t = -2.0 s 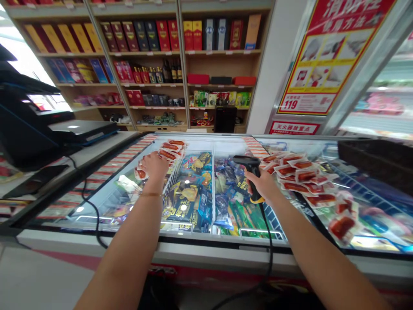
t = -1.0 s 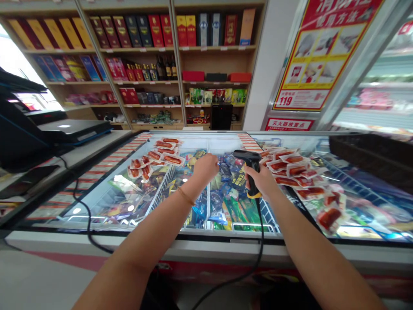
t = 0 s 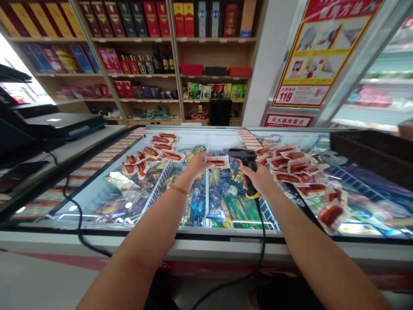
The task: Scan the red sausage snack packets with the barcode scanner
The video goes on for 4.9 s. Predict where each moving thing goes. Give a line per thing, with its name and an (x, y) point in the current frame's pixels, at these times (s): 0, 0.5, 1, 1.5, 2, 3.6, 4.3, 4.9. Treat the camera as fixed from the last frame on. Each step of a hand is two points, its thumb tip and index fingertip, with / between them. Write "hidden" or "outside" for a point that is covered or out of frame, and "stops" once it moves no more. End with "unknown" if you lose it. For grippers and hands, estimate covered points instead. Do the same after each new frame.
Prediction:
black handheld barcode scanner: (247, 166) (240, 170) (233, 172) (233, 171) (247, 166) (251, 156) (242, 169) (239, 170)
red sausage snack packet: (217, 162) (211, 151) (210, 147) (207, 147) (214, 151) hidden hidden hidden
red sausage snack packet: (172, 156) (172, 156) (172, 156) (172, 156) (172, 156) (167, 156) (207, 173) (205, 161)
left hand: (211, 166)/(211, 157) (201, 151)/(204, 150) (200, 147)/(201, 146) (198, 147)/(200, 146) (206, 152)/(207, 151) (183, 158)/(181, 154) (200, 168)/(193, 170) (201, 165)/(201, 167)
right hand: (239, 167)/(243, 168) (233, 172)/(236, 173) (226, 179)/(230, 178) (227, 178)/(229, 177) (240, 168)/(243, 169) (241, 157)/(247, 159) (234, 171)/(238, 171) (232, 173)/(238, 173)

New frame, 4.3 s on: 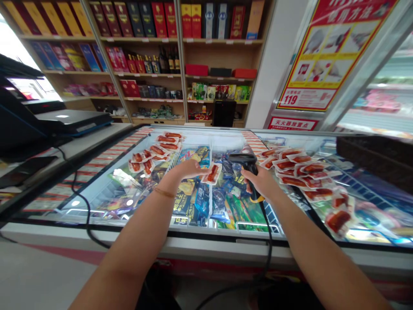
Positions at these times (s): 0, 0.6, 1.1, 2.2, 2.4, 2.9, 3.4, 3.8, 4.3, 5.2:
black handheld barcode scanner: (248, 171) (246, 172) (234, 175) (249, 166) (278, 161) (356, 165) (282, 156) (256, 162) (259, 166) (253, 167)
red sausage snack packet: (212, 173) (210, 161) (204, 151) (213, 151) (232, 145) (308, 154) hidden hidden hidden hidden
red sausage snack packet: hidden hidden hidden hidden hidden hidden hidden hidden (194, 157) (205, 163)
left hand: (205, 168)/(198, 170) (206, 165)/(206, 167) (198, 154)/(200, 154) (209, 157)/(209, 156) (227, 152)/(227, 151) (295, 150)/(293, 146) (216, 153)/(211, 147) (179, 159)/(172, 157) (197, 157)/(191, 158) (206, 170)/(202, 161)
right hand: (240, 172)/(244, 172) (238, 174)/(244, 174) (229, 184)/(234, 184) (243, 173)/(247, 173) (271, 166)/(274, 166) (338, 165)/(341, 169) (268, 156)/(271, 159) (247, 165)/(251, 167) (250, 167)/(254, 169) (245, 171)/(250, 172)

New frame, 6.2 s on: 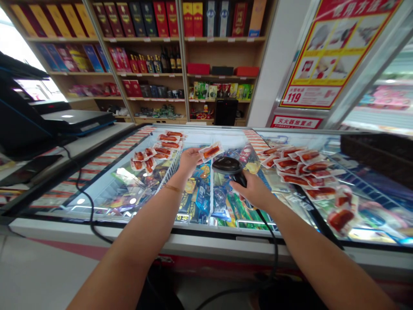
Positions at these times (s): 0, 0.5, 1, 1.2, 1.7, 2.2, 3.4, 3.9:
black handheld barcode scanner: (235, 174) (236, 172) (279, 156) (315, 154) (332, 155) hidden (248, 162) (244, 164)
red sausage snack packet: (210, 152) (211, 153) (235, 148) (256, 143) (282, 145) hidden hidden hidden
left hand: (206, 155)/(202, 153) (206, 157)/(203, 154) (230, 150)/(228, 148) (249, 144)/(248, 141) (276, 145)/(279, 142) (204, 150)/(202, 144) (207, 154)/(205, 155) (204, 162)/(202, 157)
right hand: (231, 183)/(235, 182) (232, 181)/(235, 180) (271, 160)/(275, 161) (302, 155)/(306, 158) (318, 155)/(321, 159) unknown

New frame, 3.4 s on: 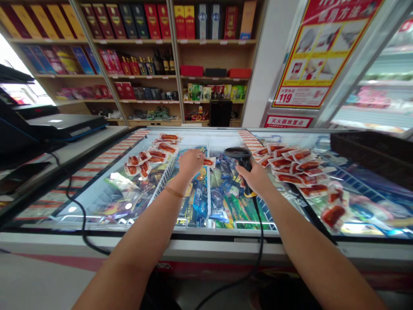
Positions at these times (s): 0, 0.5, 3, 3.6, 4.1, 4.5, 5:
black handheld barcode scanner: (243, 164) (240, 166) hidden (233, 156) (230, 164) (230, 164) (228, 167)
red sausage snack packet: (207, 162) (206, 161) (263, 150) hidden hidden hidden hidden
red sausage snack packet: hidden hidden hidden hidden (187, 156) (190, 154) (199, 160)
left hand: (203, 157)/(201, 157) (200, 165)/(199, 160) (254, 145)/(253, 139) (169, 150)/(165, 146) (183, 153)/(177, 154) (191, 158)/(181, 156) (192, 155)/(193, 159)

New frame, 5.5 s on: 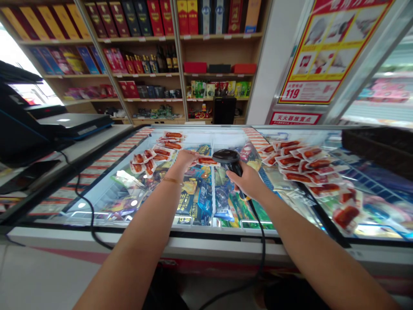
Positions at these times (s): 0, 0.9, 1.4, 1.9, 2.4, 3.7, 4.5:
black handheld barcode scanner: (232, 165) (227, 167) (229, 168) (286, 147) (348, 148) (238, 166) (237, 168)
red sausage snack packet: (204, 155) (205, 150) (206, 150) (242, 142) (290, 140) hidden hidden
right hand: (227, 172)/(230, 171) (223, 177)/(228, 176) (224, 175)/(228, 175) (276, 152)/(280, 154) (334, 149)/(339, 154) (233, 170)/(238, 171) (231, 173)/(235, 174)

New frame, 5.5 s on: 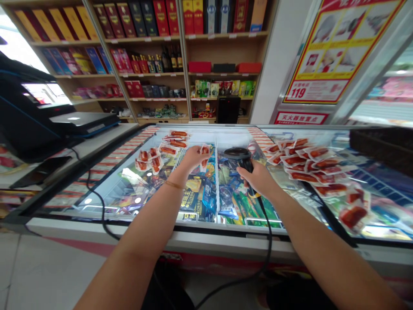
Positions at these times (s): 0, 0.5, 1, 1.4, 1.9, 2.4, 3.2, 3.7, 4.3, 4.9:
black handheld barcode scanner: (243, 164) (242, 163) (234, 166) (229, 166) (231, 166) (267, 154) (327, 151) (252, 150) (250, 159) (248, 162)
red sausage snack packet: (205, 157) (203, 159) (202, 148) (206, 140) (208, 143) (228, 147) (273, 144) hidden hidden hidden
red sausage snack packet: hidden hidden hidden hidden hidden hidden hidden hidden (182, 163) (220, 160)
left hand: (210, 158)/(205, 159) (207, 158)/(200, 158) (199, 147)/(199, 148) (202, 142)/(201, 142) (205, 143)/(204, 144) (224, 145)/(222, 146) (276, 139)/(273, 135) (172, 150)/(168, 144) (187, 166)/(184, 167) (202, 154)/(201, 155)
right hand: (238, 169)/(241, 169) (236, 170)/(241, 169) (228, 175)/(232, 174) (225, 178)/(229, 176) (227, 176)/(231, 176) (261, 160)/(265, 161) (314, 151)/(318, 154) (244, 152)/(247, 153) (243, 161)/(247, 163) (242, 165)/(245, 166)

